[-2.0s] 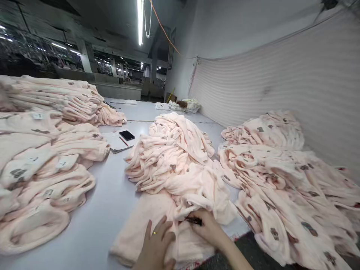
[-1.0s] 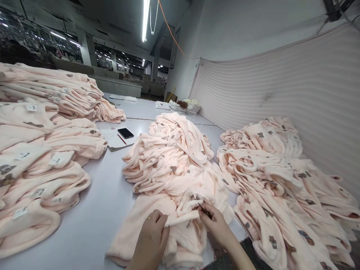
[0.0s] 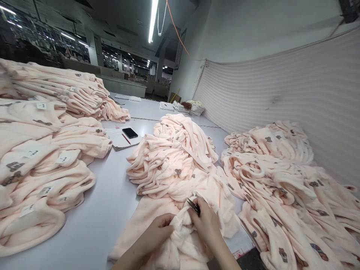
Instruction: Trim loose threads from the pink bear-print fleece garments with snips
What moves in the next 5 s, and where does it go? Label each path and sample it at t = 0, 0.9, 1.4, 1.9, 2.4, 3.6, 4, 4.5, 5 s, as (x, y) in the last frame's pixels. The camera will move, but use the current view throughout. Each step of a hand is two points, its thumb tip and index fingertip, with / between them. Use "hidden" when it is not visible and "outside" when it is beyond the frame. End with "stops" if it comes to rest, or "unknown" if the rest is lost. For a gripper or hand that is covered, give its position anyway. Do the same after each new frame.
black thread snips: (194, 206) (189, 224) (205, 223) (207, 222) (200, 265) (187, 244) (184, 243) (182, 236) (184, 224)
pink bear-print fleece garment: (179, 221) (178, 226) (177, 225) (179, 223) (177, 223) (175, 216) stops
left hand: (177, 232)/(183, 224) (172, 235)/(179, 216) (148, 259)/(161, 247) (178, 235)/(182, 238) (190, 233)/(190, 235) (170, 239)/(170, 238) (158, 247)/(159, 249) (159, 241)/(159, 245) (161, 212)/(163, 215)
right hand: (194, 208)/(194, 211) (187, 228)/(186, 208) (200, 222)/(196, 221) (200, 221)/(200, 222) (186, 261)/(184, 255) (185, 244)/(181, 231) (187, 248)/(181, 244) (181, 239)/(180, 228) (182, 226)/(182, 223)

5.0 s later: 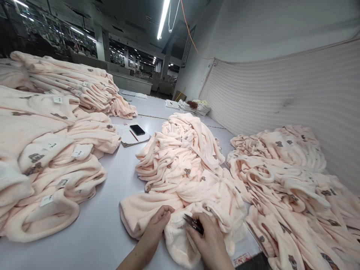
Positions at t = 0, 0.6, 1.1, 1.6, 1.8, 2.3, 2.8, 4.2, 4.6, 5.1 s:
black thread snips: (194, 224) (184, 228) (173, 216) (166, 227) (173, 229) (176, 227) (172, 224) (187, 218) (181, 224) (175, 218)
pink bear-print fleece garment: (184, 212) (181, 216) (178, 225) (180, 225) (182, 225) (184, 226) (184, 224) (186, 223) (184, 219) (186, 213)
left hand: (172, 210)/(174, 213) (185, 233)/(186, 230) (126, 231)/(128, 227) (143, 239)/(144, 230) (138, 241)/(143, 234) (150, 239)/(155, 233) (149, 216)/(163, 209) (159, 222)/(158, 223) (152, 223)/(153, 225) (155, 218)/(157, 212)
right hand: (192, 225)/(192, 222) (184, 227)/(182, 223) (169, 219)/(169, 217) (162, 229)/(160, 228) (175, 233)/(170, 231) (174, 229)/(169, 225) (172, 226)/(168, 219) (178, 214)/(178, 207) (173, 227)/(171, 218) (175, 220)/(172, 214)

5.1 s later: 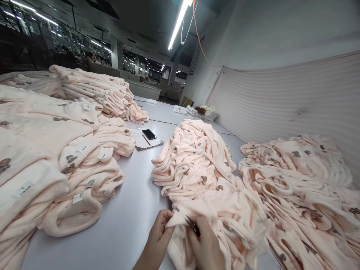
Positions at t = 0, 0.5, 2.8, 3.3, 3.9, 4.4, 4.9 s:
black thread snips: (193, 226) (201, 229) hidden (227, 244) outside outside outside
pink bear-print fleece garment: (213, 221) (214, 219) hidden (112, 234) stops
pink bear-print fleece garment: hidden hidden (189, 188) (180, 194) (177, 202) (183, 208) (184, 202)
left hand: (176, 224)/(177, 218) (178, 213)/(190, 214) unknown

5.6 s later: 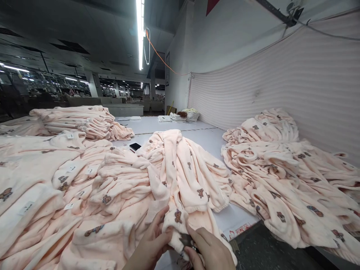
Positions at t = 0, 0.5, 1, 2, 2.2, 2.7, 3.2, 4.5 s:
black thread snips: (188, 241) (196, 238) (211, 228) (202, 229) (204, 232) (200, 209) (201, 214) (206, 194)
pink bear-print fleece garment: (174, 189) (175, 191) (174, 189) (169, 187) (172, 190) (176, 185) (177, 183) (179, 177)
left hand: (173, 231)/(170, 208) (175, 224)/(175, 210) (189, 250)/(182, 244) (160, 228)/(157, 233) (183, 241)/(181, 235) (185, 217)/(189, 218) (186, 210)/(192, 205) (194, 193)/(199, 195)
right hand: (189, 245)/(185, 229) (194, 241)/(188, 230) (202, 222)/(199, 229) (199, 230)/(195, 229) (197, 226)/(195, 228) (200, 208)/(200, 211) (199, 216)/(193, 208) (208, 194)/(206, 191)

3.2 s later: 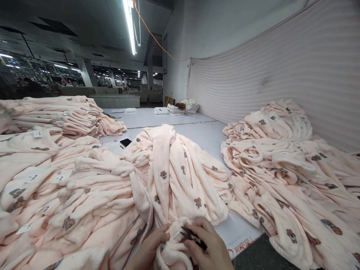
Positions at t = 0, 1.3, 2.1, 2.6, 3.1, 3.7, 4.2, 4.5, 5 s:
black thread snips: (193, 238) (200, 210) (201, 220) (200, 219) (214, 242) (224, 252) outside outside (243, 263)
pink bear-print fleece garment: (166, 191) (167, 186) (167, 187) (166, 186) (165, 189) (162, 196) (156, 195) (158, 196) (157, 190)
pink bear-print fleece garment: (197, 191) (197, 191) (197, 191) (197, 191) (197, 191) (197, 191) (187, 215) (189, 211) (191, 210)
left hand: (172, 237)/(180, 227) (183, 215)/(190, 214) (184, 219)/(188, 209) (184, 221)/(188, 210) (176, 222)/(183, 220) (175, 246)/(174, 241) (159, 232)/(154, 240) outside/(188, 267) (225, 262)/(230, 269)
right hand: (189, 241)/(183, 230) (202, 211)/(200, 207) (194, 219)/(189, 214) (194, 218)/(189, 212) (200, 242)/(196, 252) (211, 248)/(209, 252) outside outside (231, 252)/(231, 256)

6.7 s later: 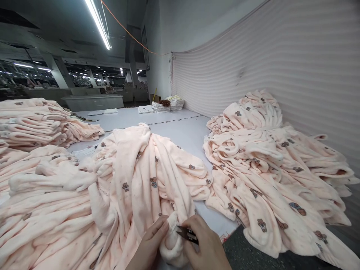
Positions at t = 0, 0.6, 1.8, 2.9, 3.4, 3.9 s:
black thread snips: (188, 235) (199, 225) (203, 203) (193, 232) (194, 231) (205, 196)
pink bear-print fleece garment: (168, 202) (169, 205) (171, 185) (170, 191) (170, 190) (165, 185)
right hand: (190, 239)/(184, 233) (192, 224)/(188, 225) (199, 201)/(202, 208) (191, 234)/(187, 220) (191, 230)/(186, 222) (204, 198)/(201, 195)

